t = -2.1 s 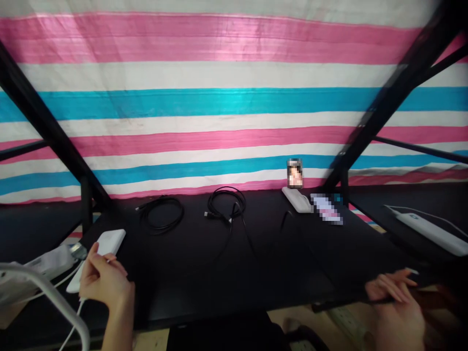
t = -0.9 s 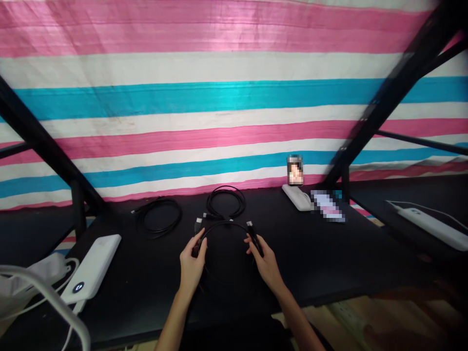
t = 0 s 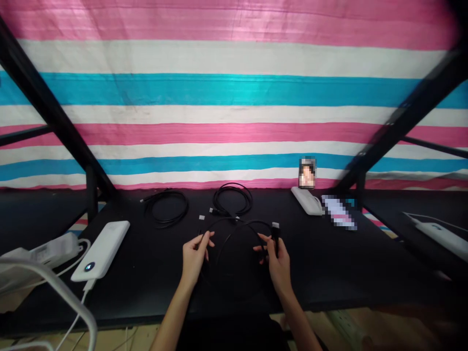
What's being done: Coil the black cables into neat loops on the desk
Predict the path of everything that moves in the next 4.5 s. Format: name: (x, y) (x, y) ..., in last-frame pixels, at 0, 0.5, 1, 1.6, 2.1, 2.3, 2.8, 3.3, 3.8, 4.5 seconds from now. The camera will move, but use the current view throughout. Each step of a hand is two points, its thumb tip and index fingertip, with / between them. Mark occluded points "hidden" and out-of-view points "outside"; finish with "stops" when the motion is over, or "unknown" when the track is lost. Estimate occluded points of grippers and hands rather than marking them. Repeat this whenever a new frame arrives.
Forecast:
black cable: (234, 252) (238, 242) (243, 243) (239, 243) (251, 247) stops
left hand: (210, 233)/(214, 245) (199, 233)/(201, 233) (189, 233)/(198, 241) (183, 237)/(194, 253) (180, 238)/(191, 257) (181, 239)/(192, 258) (183, 238)/(191, 257) (187, 236)/(198, 250) (189, 236)/(199, 251) (186, 237)/(194, 249)
right hand: (268, 239)/(265, 239) (281, 240)/(276, 236) (286, 240)/(281, 236) (316, 244)/(305, 237) (365, 264)/(352, 254) (352, 255)/(339, 247) (330, 249)/(315, 243) (322, 247)/(307, 242) stops

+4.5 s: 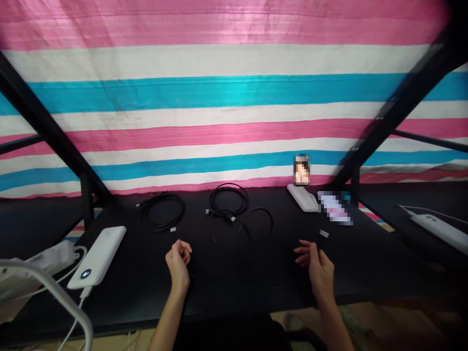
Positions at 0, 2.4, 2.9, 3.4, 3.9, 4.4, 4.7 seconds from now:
black cable: (245, 244) (261, 257) (243, 250) (231, 264) (230, 265) (218, 276) (226, 243)
left hand: (181, 240)/(189, 251) (188, 238)/(194, 255) (208, 243)/(214, 242) (214, 246)/(213, 229) (215, 241)/(216, 233) (210, 241)/(224, 235) (196, 233)/(217, 235)

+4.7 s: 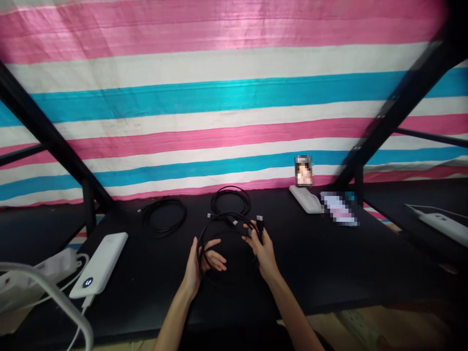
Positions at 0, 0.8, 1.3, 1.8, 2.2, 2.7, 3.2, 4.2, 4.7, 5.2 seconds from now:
black cable: (228, 249) (226, 256) (227, 262) (227, 270) (224, 277) (230, 225) (232, 201) stops
black cable: (164, 216) (164, 216) (164, 216) (164, 216) (164, 216) (164, 216) (164, 216) (188, 251) (206, 240) (203, 229)
left hand: (198, 238)/(219, 240) (199, 239)/(203, 242) (202, 239)/(210, 247) (204, 241)/(208, 257) (203, 244)/(194, 269) (194, 238)/(210, 243) (206, 239)/(211, 238) (176, 245)/(174, 245) (190, 219)/(196, 229) (163, 213)/(168, 222)
right hand: (251, 229)/(249, 222) (245, 231)/(242, 223) (241, 236)/(241, 224) (238, 239)/(241, 227) (232, 249)/(235, 242) (242, 214)/(246, 225) (244, 200)/(251, 197) (201, 235)/(201, 233) (218, 219)/(221, 220) (256, 200)/(249, 204)

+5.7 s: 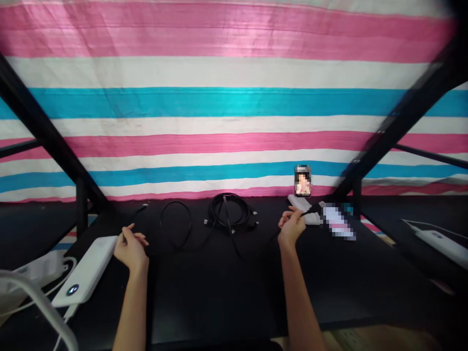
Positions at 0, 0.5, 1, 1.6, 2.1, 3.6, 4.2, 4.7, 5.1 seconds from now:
black cable: (201, 234) (214, 246) (192, 254) (206, 248) (213, 249) (207, 241) (212, 248) (212, 229) (234, 204)
left hand: (126, 228)/(135, 225) (112, 240)/(117, 234) (158, 221)/(161, 219) (182, 226)/(187, 219) (193, 237)/(208, 234) (179, 225)/(181, 245) (191, 230)/(190, 243) (195, 221)/(192, 230) (216, 209)/(212, 203)
right hand: (303, 208)/(291, 208) (317, 211)/(301, 205) (219, 230)/(213, 222) (227, 222)/(224, 232) (228, 229)/(223, 224) (224, 226)/(224, 232) (224, 231)/(235, 243) (227, 225)/(227, 234) (248, 208)/(247, 215)

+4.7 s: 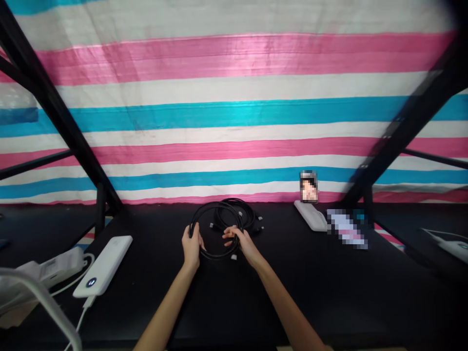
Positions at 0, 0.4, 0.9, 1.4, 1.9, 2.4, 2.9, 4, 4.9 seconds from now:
black cable: (216, 230) (238, 207) (238, 207) (235, 212) stops
left hand: (200, 223)/(198, 231) (220, 212)/(217, 206) (223, 220)/(220, 207) (231, 228)/(228, 215) (220, 220)/(217, 209) (223, 221)/(222, 213) (224, 221)/(224, 216) (212, 217)/(214, 213) (209, 221)/(209, 224)
right hand: (231, 227)/(231, 236) (252, 213)/(252, 219) (253, 208)/(247, 211) (246, 209)/(251, 210) (259, 215)/(260, 212) (246, 218)/(248, 216) (251, 217)/(252, 219) (264, 218)/(258, 223) (267, 220)/(263, 221)

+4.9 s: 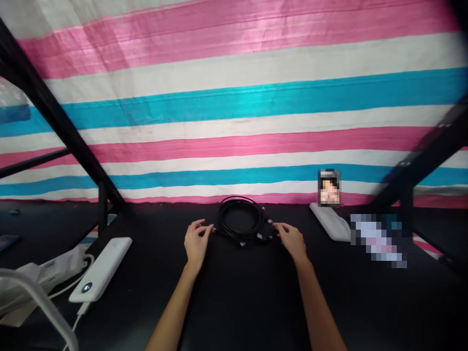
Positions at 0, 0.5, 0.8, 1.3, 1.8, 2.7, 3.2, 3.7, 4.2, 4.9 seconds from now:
black cable: (241, 220) (241, 220) (241, 220) (243, 223) (215, 231) (168, 221) stops
black cable: (241, 217) (239, 218) (239, 218) (241, 219) (214, 227) (169, 216) (169, 215) (164, 210) (144, 187) (231, 241)
black cable: (241, 224) (241, 224) (241, 224) (242, 226) (214, 235) (166, 226) stops
left hand: (211, 225)/(211, 228) (212, 227)/(213, 227) (202, 224)/(205, 220) (255, 253)/(248, 229) (213, 253)/(215, 244) (166, 239)/(172, 223) (180, 222)/(179, 227) (170, 210)/(173, 212) (139, 192)/(150, 191) (233, 253)/(234, 236)
right hand: (277, 225)/(272, 225) (272, 232)/(269, 229) (272, 230)/(270, 228) (268, 225)/(265, 228) (268, 225)/(265, 228) (236, 236)/(234, 238) (237, 236)/(235, 237) (238, 237)/(235, 238) (235, 236)/(233, 238) (248, 224)/(242, 222)

